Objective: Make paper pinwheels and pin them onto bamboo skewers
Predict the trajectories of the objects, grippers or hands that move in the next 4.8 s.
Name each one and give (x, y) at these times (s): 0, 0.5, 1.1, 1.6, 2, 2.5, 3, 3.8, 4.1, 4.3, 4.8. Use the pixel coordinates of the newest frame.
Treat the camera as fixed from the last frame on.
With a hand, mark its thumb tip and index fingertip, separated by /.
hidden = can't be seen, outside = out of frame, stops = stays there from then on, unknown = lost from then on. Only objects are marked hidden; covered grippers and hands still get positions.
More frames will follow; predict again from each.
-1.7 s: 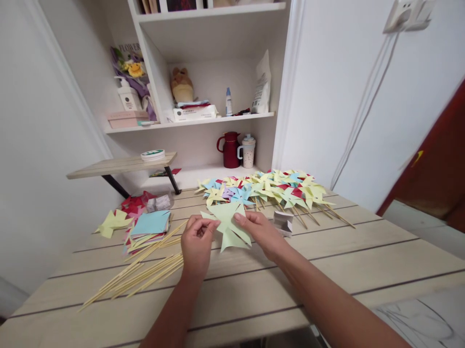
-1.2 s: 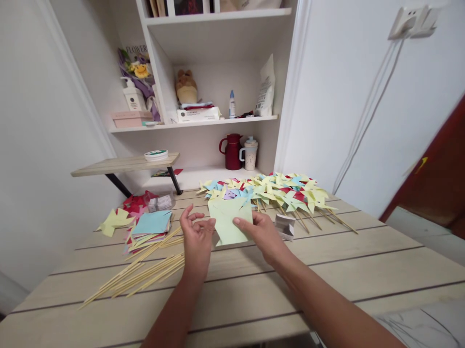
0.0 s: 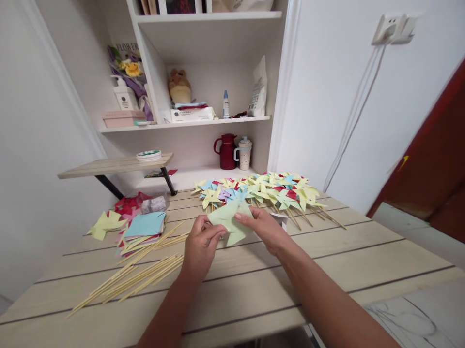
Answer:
light green pinwheel paper: (232, 220) (232, 224) (231, 229) (231, 227) (233, 220) (229, 226) (227, 229) (229, 231) (225, 230) (218, 228) (212, 225)
left hand: (222, 230)/(228, 230) (224, 229)/(227, 232) (223, 229)/(224, 233) (224, 229)/(224, 231) (214, 219)/(206, 205) (229, 229)/(225, 218) (225, 227)/(222, 224) (226, 227)/(226, 226) (224, 226)/(222, 228) (216, 223)/(216, 225) (210, 221)/(212, 220)
right hand: (236, 215)/(232, 216) (234, 221)/(231, 220) (232, 217)/(230, 227) (230, 225)/(231, 224) (234, 217)/(234, 214) (230, 223)/(229, 218) (230, 221)/(229, 218) (229, 224)/(231, 217) (229, 224)/(230, 209) (236, 216)/(239, 196) (226, 230)/(222, 225)

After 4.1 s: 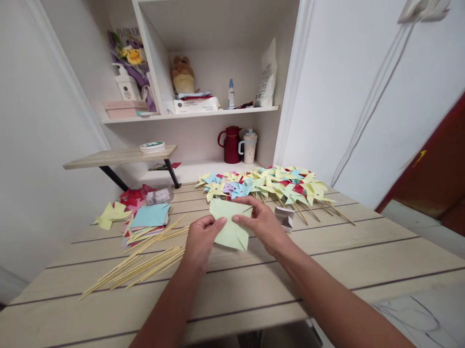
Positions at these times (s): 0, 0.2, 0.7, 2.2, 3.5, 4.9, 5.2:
light green pinwheel paper: (230, 222) (222, 220) (216, 217) (218, 218) (217, 237) (218, 214) (219, 214)
left hand: (228, 219)/(227, 221) (220, 215)/(220, 218) (214, 213)/(216, 212) (218, 215)/(219, 215) (211, 231)/(218, 226) (215, 211)/(217, 207) (214, 211)/(215, 207)
right hand: (234, 217)/(235, 202) (241, 208)/(245, 188) (231, 222)/(226, 218) (228, 232)/(218, 233) (228, 231)/(223, 226) (234, 219)/(225, 215) (235, 219)/(227, 216)

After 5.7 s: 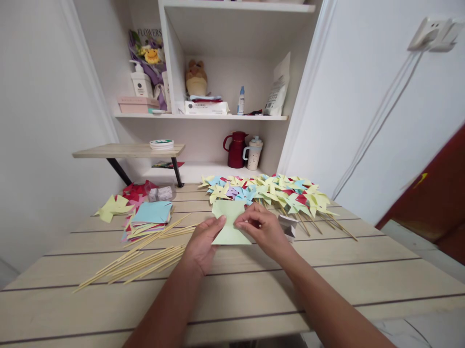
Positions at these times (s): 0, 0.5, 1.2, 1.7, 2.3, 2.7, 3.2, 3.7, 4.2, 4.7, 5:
left hand: (229, 217)/(231, 217) (224, 215)/(227, 212) (222, 215)/(224, 211) (227, 216)/(228, 217) (235, 222)/(227, 232) (234, 218)/(231, 220) (231, 215)/(228, 211) (230, 217)/(228, 219) stops

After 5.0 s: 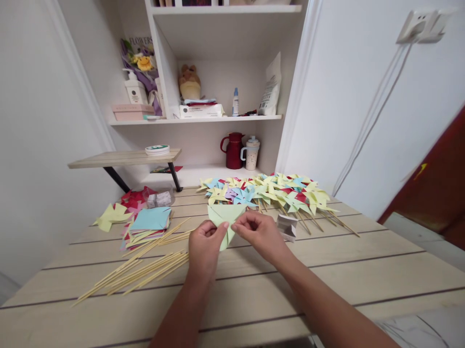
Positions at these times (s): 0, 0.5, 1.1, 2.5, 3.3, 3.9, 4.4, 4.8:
light green pinwheel paper: (227, 220) (224, 219) (234, 227) (235, 220) (230, 222) (221, 225) stops
left hand: (230, 223)/(227, 224) (225, 223)/(224, 223) (223, 229)/(234, 228) (234, 220)/(233, 219) (228, 222)/(228, 221) (219, 223)/(221, 220) (225, 223)/(226, 223) (226, 224)/(228, 222)
right hand: (234, 227)/(240, 233) (241, 218)/(240, 213) (238, 225)/(234, 227) (237, 223)/(234, 218) (242, 214)/(242, 209) (235, 236)/(225, 231) (231, 235)/(227, 236) (230, 234)/(227, 234)

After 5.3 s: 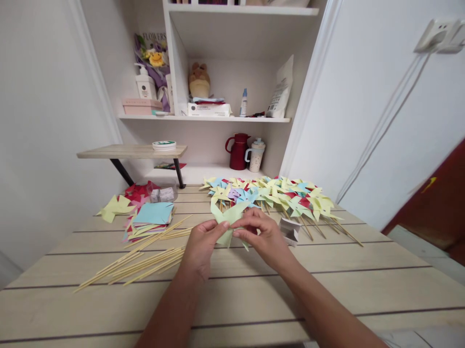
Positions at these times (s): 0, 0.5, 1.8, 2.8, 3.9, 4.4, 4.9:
light green pinwheel paper: (229, 222) (228, 222) (229, 221) (233, 224) (236, 228) (236, 226) (241, 221)
left hand: (232, 222)/(232, 221) (232, 222)/(232, 220) (233, 222)/(232, 221) (235, 226)/(224, 239) (226, 230)/(236, 231) (231, 220)/(229, 212) (239, 225)/(232, 218)
right hand: (234, 230)/(232, 229) (232, 235)/(228, 232) (234, 230)/(234, 233) (238, 227)/(240, 231) (240, 229)/(238, 227) (242, 225)/(247, 227) (244, 221)/(252, 225)

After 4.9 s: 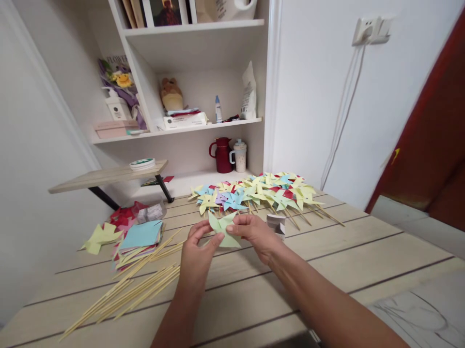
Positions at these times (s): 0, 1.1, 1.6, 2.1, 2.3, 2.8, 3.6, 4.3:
light green pinwheel paper: (225, 229) (208, 236) (209, 235) (209, 237) (208, 235) (208, 234) (214, 237) (211, 234)
left hand: (223, 233)/(217, 227) (210, 234)/(208, 236) (207, 234)/(207, 231) (210, 234)/(212, 232) (208, 233)/(210, 233) (209, 233)/(211, 231) (218, 235)/(217, 232) (213, 233)/(215, 230)
right hand: (226, 229)/(235, 230) (223, 235)/(218, 237) (229, 238)/(218, 235) (221, 242)/(220, 244) (225, 235)/(221, 235) (222, 242)/(219, 243) (221, 235)/(225, 238) (222, 241)/(221, 241)

